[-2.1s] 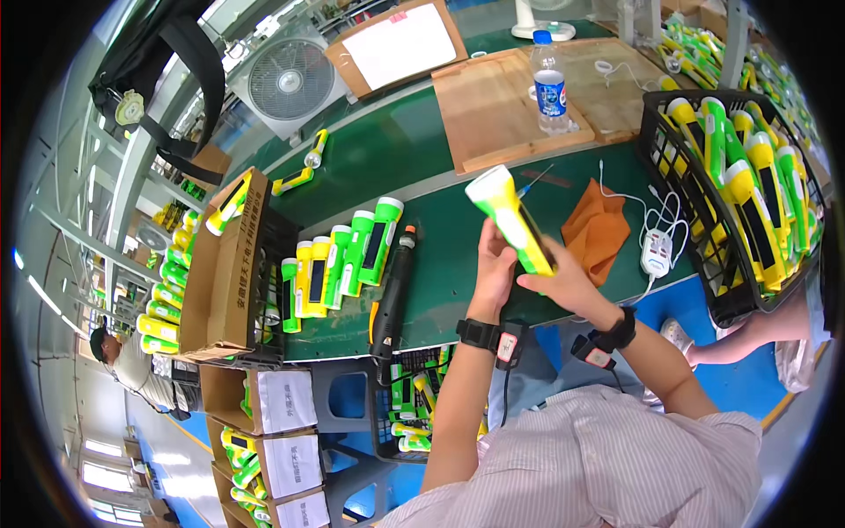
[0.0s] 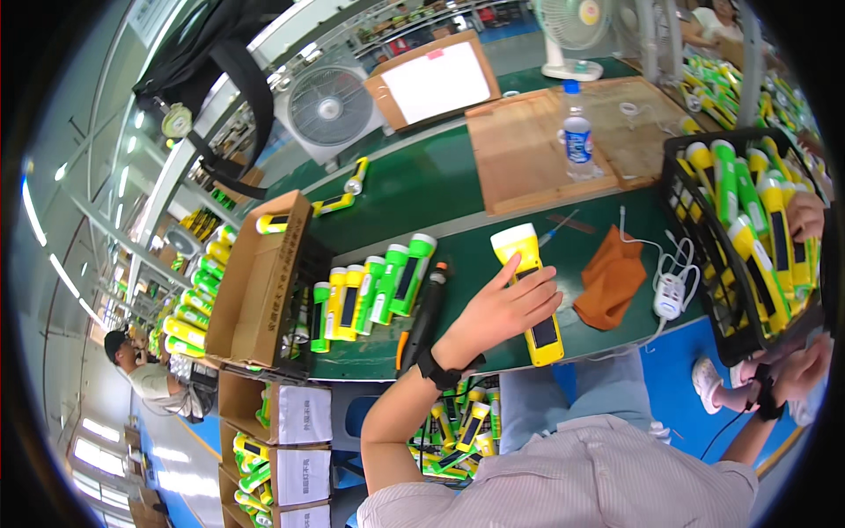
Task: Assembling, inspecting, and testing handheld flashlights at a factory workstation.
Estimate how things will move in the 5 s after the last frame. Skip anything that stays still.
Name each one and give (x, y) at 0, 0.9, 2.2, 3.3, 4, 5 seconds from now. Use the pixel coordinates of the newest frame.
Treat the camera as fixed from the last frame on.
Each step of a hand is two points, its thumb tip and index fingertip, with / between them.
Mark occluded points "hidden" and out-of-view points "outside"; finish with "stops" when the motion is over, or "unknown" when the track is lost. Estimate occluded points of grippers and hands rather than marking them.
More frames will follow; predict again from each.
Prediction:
green and yellow flashlight: (529, 293) (545, 288) (547, 293) (542, 302) (545, 290) (545, 294)
white charging cable: (636, 242) (636, 242) (636, 242) (679, 252) (662, 278) (637, 283)
left hand: (531, 308)/(551, 299) (539, 266)/(543, 264) (535, 263)/(546, 270) (538, 282)/(542, 276) (564, 294)/(523, 258) (564, 302)/(515, 259)

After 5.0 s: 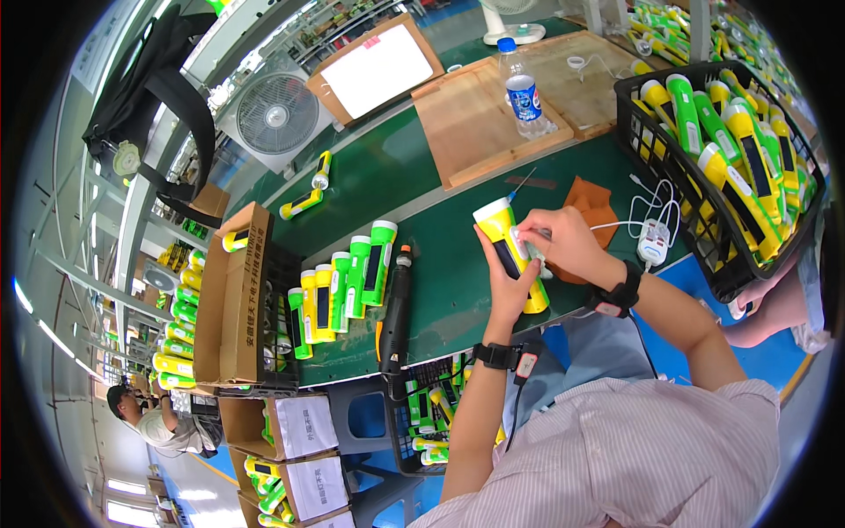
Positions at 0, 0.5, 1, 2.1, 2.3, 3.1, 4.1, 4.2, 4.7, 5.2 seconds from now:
green and yellow flashlight: (512, 256) (519, 257) (487, 264) (515, 300) (507, 310) (556, 354) (563, 317) (579, 320) (567, 307) (578, 317)
white charging cable: (605, 226) (615, 222) (629, 192) (603, 190) stops
left hand: (534, 261)/(474, 226) (531, 262)/(482, 226) (466, 262)/(492, 240) (523, 287)/(523, 271) (531, 315)/(525, 300) (571, 352)/(564, 333) (590, 333)/(567, 300) (595, 331)/(571, 298) (585, 327)/(569, 289) (594, 339)/(573, 292)
right hand: (525, 236)/(526, 231) (544, 238)/(543, 235) (595, 189)/(589, 189) (537, 286)/(548, 273) (533, 312)/(538, 306) (570, 335)/(579, 352) (596, 315)/(588, 312) (590, 322)/(588, 318) (596, 319)/(584, 314) (606, 322)/(598, 317)

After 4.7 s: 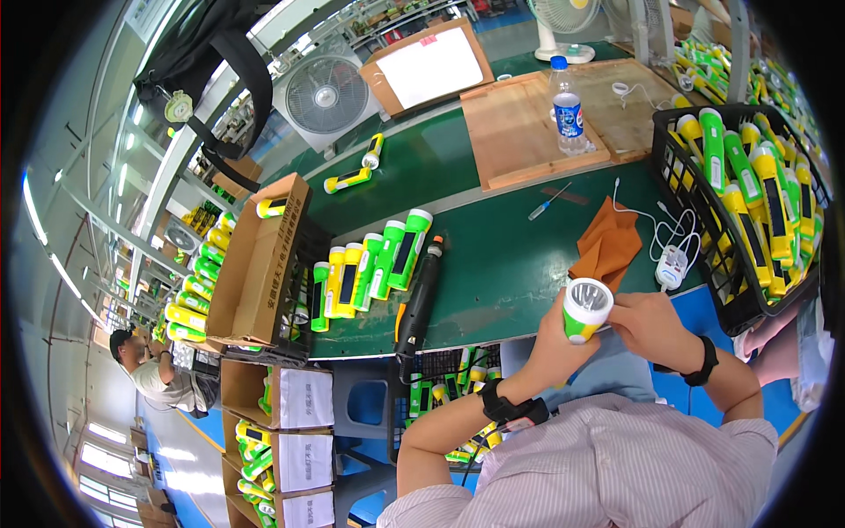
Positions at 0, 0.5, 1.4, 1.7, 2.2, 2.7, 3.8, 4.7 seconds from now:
green and yellow flashlight: (584, 314) (593, 325) (604, 359) (594, 338) (601, 330) (593, 360) (539, 320) (514, 303)
left hand: (598, 336)/(588, 297) (605, 348)/(592, 300) (617, 363)/(612, 334) (603, 346)/(598, 317) (619, 349)/(603, 310) (605, 361)/(607, 339) (560, 326)/(531, 298) (483, 275)/(522, 253)
right hand: (609, 330)/(599, 323) (618, 334)/(611, 328) (614, 342)/(614, 358) (609, 336)/(605, 346) (626, 329)/(630, 330) (615, 346)/(634, 358) (602, 313)/(616, 325) (584, 269)/(591, 284)

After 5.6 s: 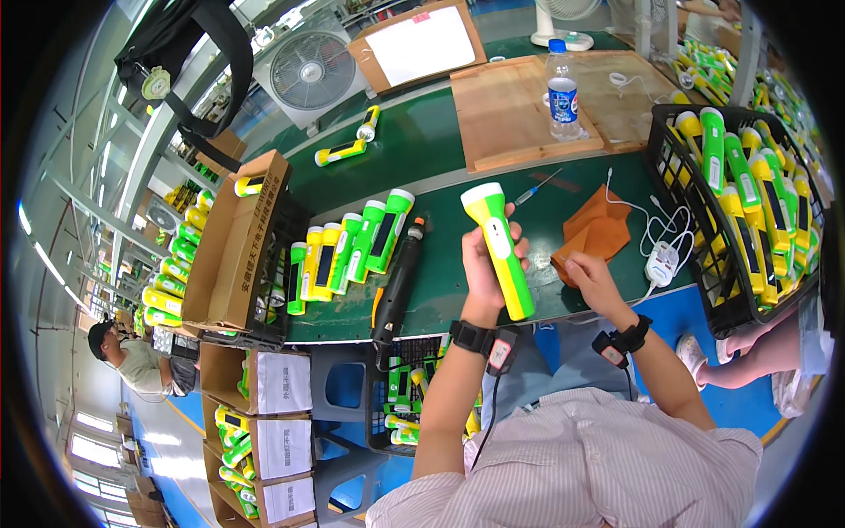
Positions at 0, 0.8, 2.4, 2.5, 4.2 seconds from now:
green and yellow flashlight: (499, 251) (495, 222) (507, 242) (509, 245) (728, 194)
green and yellow flashlight: (341, 152) (341, 152) (341, 152) (341, 152) (364, 163)
left hand: (479, 225)/(511, 207) (472, 199)/(498, 185) (507, 263)/(512, 224) (502, 256)/(512, 224) (394, 159)/(385, 157)
right hand: (567, 262)/(571, 277) (525, 279)/(536, 240) (529, 283)/(529, 236) (536, 285)/(537, 238) (759, 262)/(766, 248)

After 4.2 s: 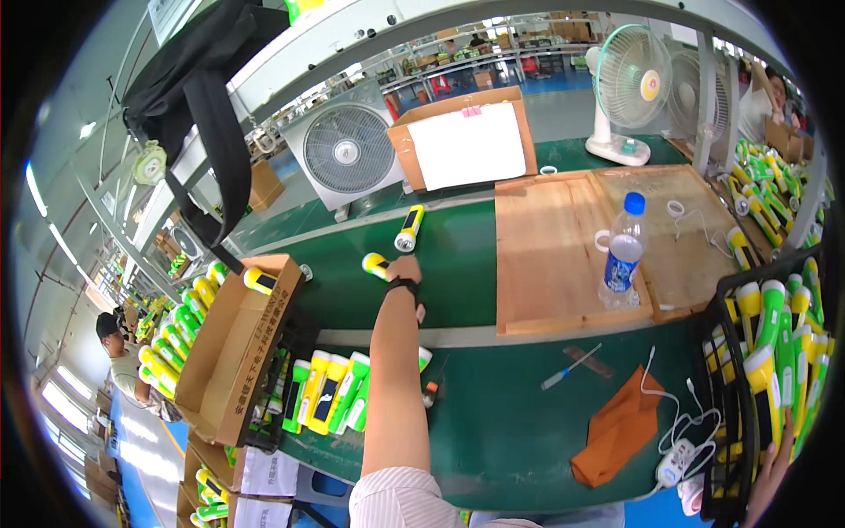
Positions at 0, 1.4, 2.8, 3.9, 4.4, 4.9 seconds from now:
green and yellow flashlight: (385, 269) (513, 443) (517, 455) (510, 443) (514, 447) (524, 443)
left hand: (418, 274)/(409, 269) (501, 375)/(522, 368) (524, 389)/(533, 387) (508, 390)/(515, 374) (515, 396)/(516, 381) (513, 394)/(518, 369)
right hand: (771, 439)/(783, 418) (529, 451)/(541, 421) (513, 478)/(527, 444) (536, 490)/(541, 484) outside unknown

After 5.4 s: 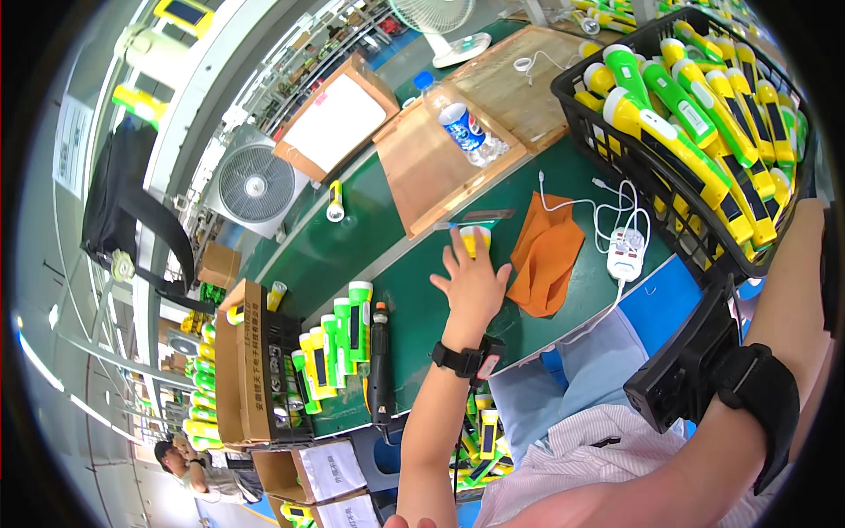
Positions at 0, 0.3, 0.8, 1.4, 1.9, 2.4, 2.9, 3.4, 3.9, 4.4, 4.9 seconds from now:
green and yellow flashlight: (475, 257) (468, 286) (468, 286) (431, 270) (448, 278) (458, 271) (467, 280) (471, 282) (476, 280) (417, 290) (418, 288)
white charging cable: (566, 203) (576, 205) (549, 230) (511, 265) (573, 216) (541, 252) (546, 239) (549, 234) (546, 232) (463, 262) (463, 262)
left hand: (501, 269)/(475, 228) (553, 198)/(545, 178) (506, 229)/(504, 226) (440, 267)/(454, 257) (449, 250)/(464, 241) (472, 260)/(458, 233) (449, 254)/(479, 253) (455, 254)/(479, 260) (461, 253)/(485, 259) (393, 269)/(420, 255) (407, 265)/(432, 239)
right hand: outside outside outside (438, 365)/(426, 354) (521, 248)/(526, 239) (476, 243)/(475, 242) (479, 253)/(485, 260) (481, 256)/(491, 259) (481, 256)/(490, 260) (506, 210)/(509, 199) (473, 306)/(470, 290)

